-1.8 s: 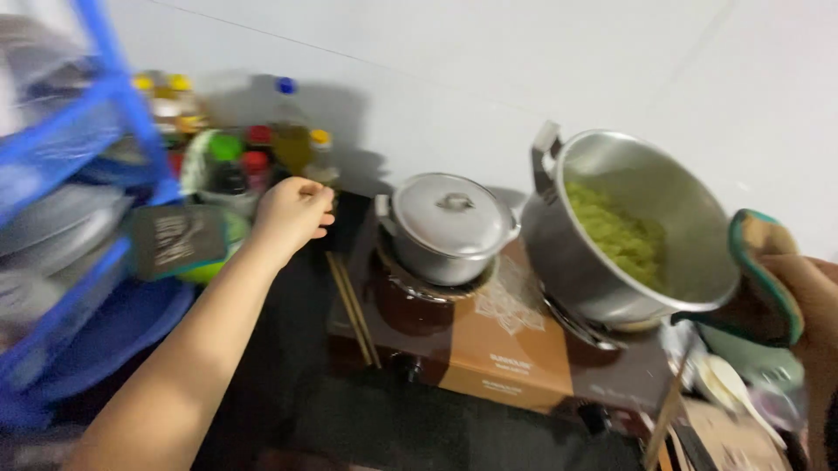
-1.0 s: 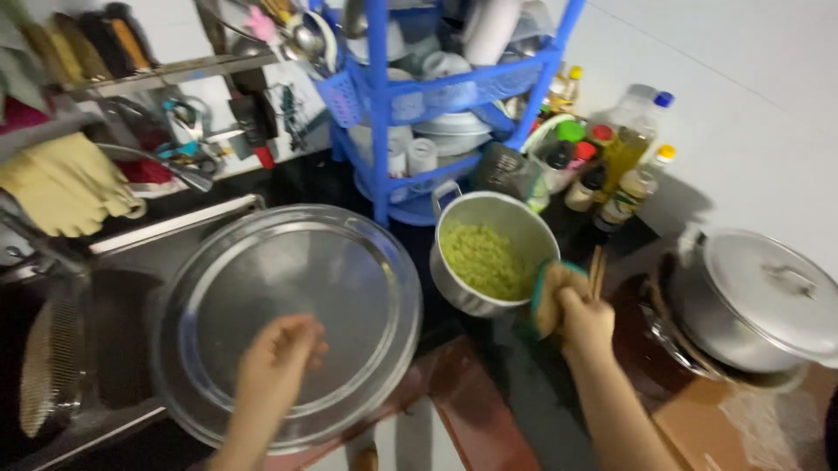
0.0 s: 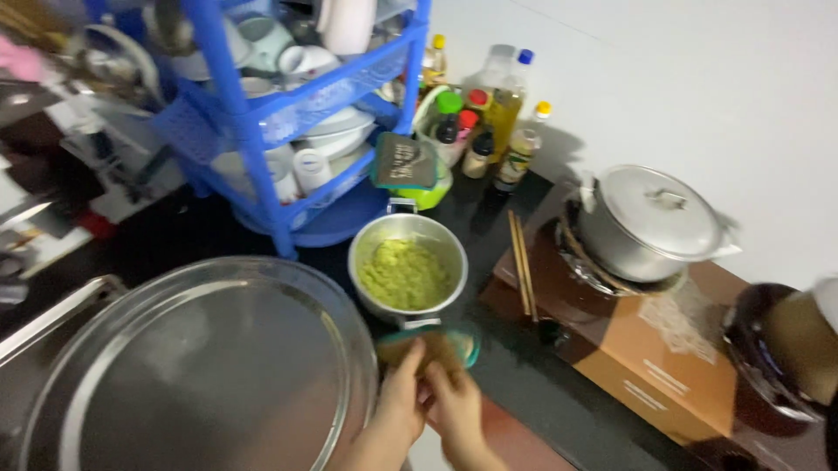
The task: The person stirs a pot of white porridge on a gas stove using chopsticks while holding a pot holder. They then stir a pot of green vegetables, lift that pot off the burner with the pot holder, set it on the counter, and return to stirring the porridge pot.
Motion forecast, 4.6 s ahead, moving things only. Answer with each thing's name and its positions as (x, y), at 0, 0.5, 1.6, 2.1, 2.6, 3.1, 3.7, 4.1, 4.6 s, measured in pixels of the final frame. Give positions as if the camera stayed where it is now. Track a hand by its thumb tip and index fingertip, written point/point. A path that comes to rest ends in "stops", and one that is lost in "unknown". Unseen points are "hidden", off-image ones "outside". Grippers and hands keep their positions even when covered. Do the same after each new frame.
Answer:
brown pot holder with teal trim: (429, 349) (387, 343) (383, 334) (319, 328) (357, 295) (358, 294) (370, 295) (376, 297) (379, 299)
light wooden chopsticks: (522, 266) (522, 266) (522, 266) (538, 262) (426, 292) (407, 222) (445, 205) (442, 289) (410, 209)
left hand: (420, 343)/(432, 350) (381, 334)/(367, 334) (377, 321)/(370, 316) (314, 320)/(304, 314) (358, 289)/(340, 286) (355, 284)/(350, 292) (369, 287)/(358, 290) (368, 287)/(364, 295) (377, 294)/(367, 305)
right hand: (434, 368)/(429, 374) (553, 349)/(550, 365) (536, 327)/(557, 319) (566, 326)/(575, 318) (455, 302)/(451, 291) (413, 204)/(410, 205) (454, 178)/(457, 186) (445, 261)/(450, 272) (414, 174)/(426, 189)

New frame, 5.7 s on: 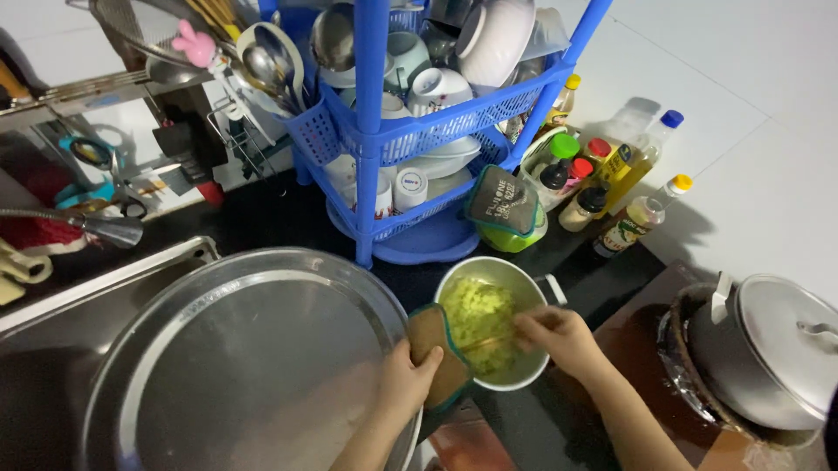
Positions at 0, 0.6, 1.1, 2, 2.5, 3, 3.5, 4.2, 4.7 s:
light wooden chopsticks: (495, 340) hidden hidden (529, 341) (511, 338) (493, 336) (550, 329) (547, 326) hidden
right hand: (522, 329)/(516, 331) (540, 315)/(540, 312) (516, 338)/(509, 330) (544, 327)/(537, 327) (539, 324)/(535, 317) (521, 333)/(514, 333) (552, 325)/(544, 323) (552, 315)/(544, 313) (530, 327)/(522, 324)

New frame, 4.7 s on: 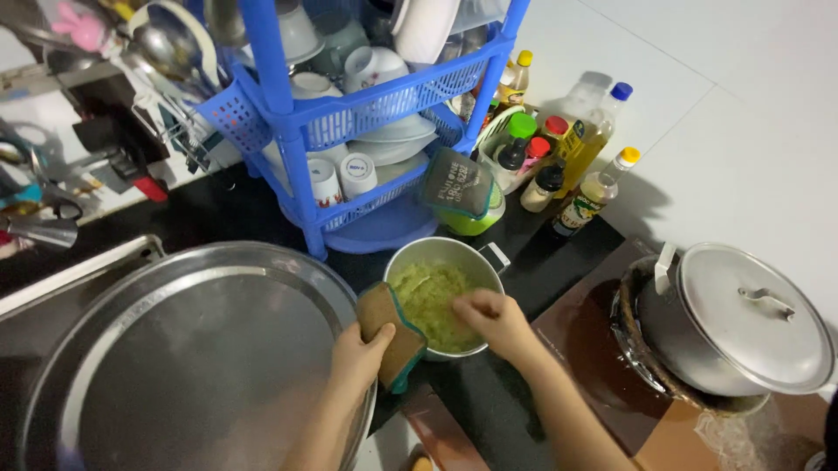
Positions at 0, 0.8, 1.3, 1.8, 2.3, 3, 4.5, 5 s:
light wooden chopsticks: hidden hidden hidden (451, 327) (416, 248) (503, 290) (507, 324) (462, 306)
right hand: (472, 301)/(466, 298) (498, 279)/(501, 276) (506, 292)/(503, 290) (474, 317)/(467, 312) (415, 244)/(418, 241) (516, 262)/(519, 275) (525, 314)/(515, 318) (484, 317)/(477, 313)

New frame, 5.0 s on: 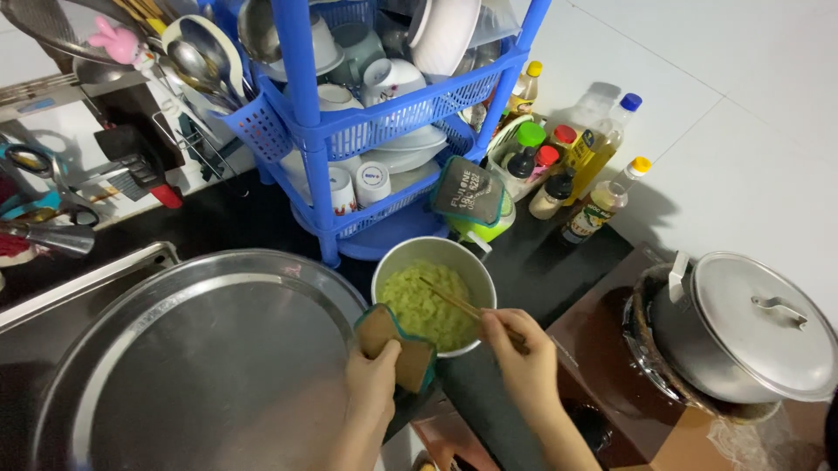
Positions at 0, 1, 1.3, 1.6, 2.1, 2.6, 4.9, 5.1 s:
steel pot of green vegetables: (433, 296) (428, 286) (428, 286) (426, 282) (402, 293) (248, 303) hidden hidden
brown pot holder with teal trim: (397, 348) (360, 368) (383, 340) (399, 334) (377, 355) (244, 370) outside outside
light wooden chopsticks: (469, 309) (448, 331) (438, 323) (394, 330) (334, 339) (284, 346) hidden hidden
left hand: (394, 342)/(383, 332) (356, 358)/(344, 353) (379, 332)/(372, 332) (398, 319)/(390, 324) (367, 344)/(369, 342) (231, 361)/(219, 368) outside outside
right hand: (491, 319)/(484, 316) (457, 350)/(455, 337) (449, 345)/(450, 330) (431, 337)/(438, 332) (421, 403)/(435, 334) (460, 415)/(477, 373) unknown

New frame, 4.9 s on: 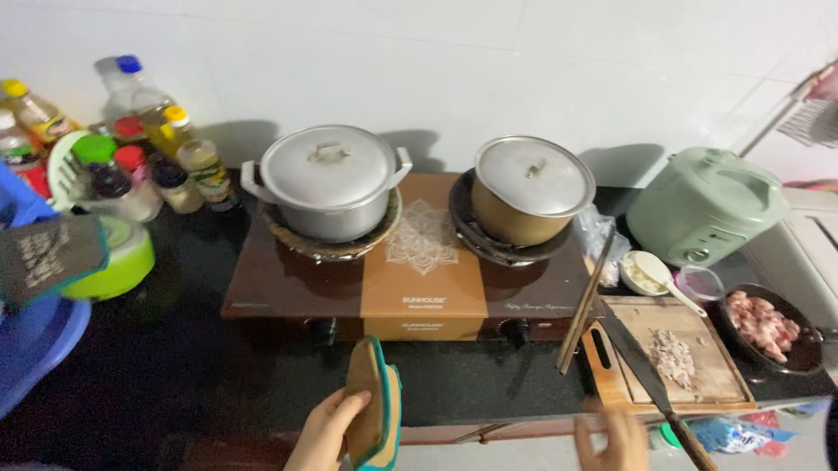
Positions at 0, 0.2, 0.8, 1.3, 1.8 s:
brown pot holder with teal trim: (373, 403) (421, 356) (589, 149) (569, 162) (436, 165)
long dark chopsticks: (585, 301) (585, 301) (788, 243) (791, 278) (773, 187)
round metal pot lid: (534, 174) (534, 174) (570, 176) (546, 179) (425, 93)
left hand: (362, 389)/(372, 391) (412, 340)/(416, 342) (586, 155)/(565, 136) (560, 169)/(544, 164) (445, 84)/(453, 94)

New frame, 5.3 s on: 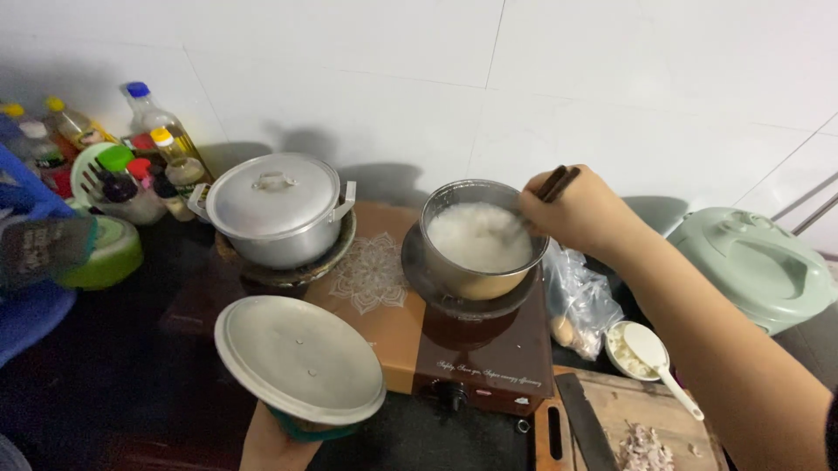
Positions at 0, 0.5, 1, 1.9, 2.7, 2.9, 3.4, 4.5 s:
long dark chopsticks: (541, 200) (545, 207) (531, 208) (556, 191) (550, 217) (532, 200) (549, 205) (544, 212)
right hand: (517, 203)/(522, 223) (516, 202)/(517, 221) (514, 200)/(514, 217) (532, 187)/(536, 212) (518, 211)/(522, 227) (517, 195)/(517, 205) (519, 198)/(525, 222) (514, 203)/(522, 228)

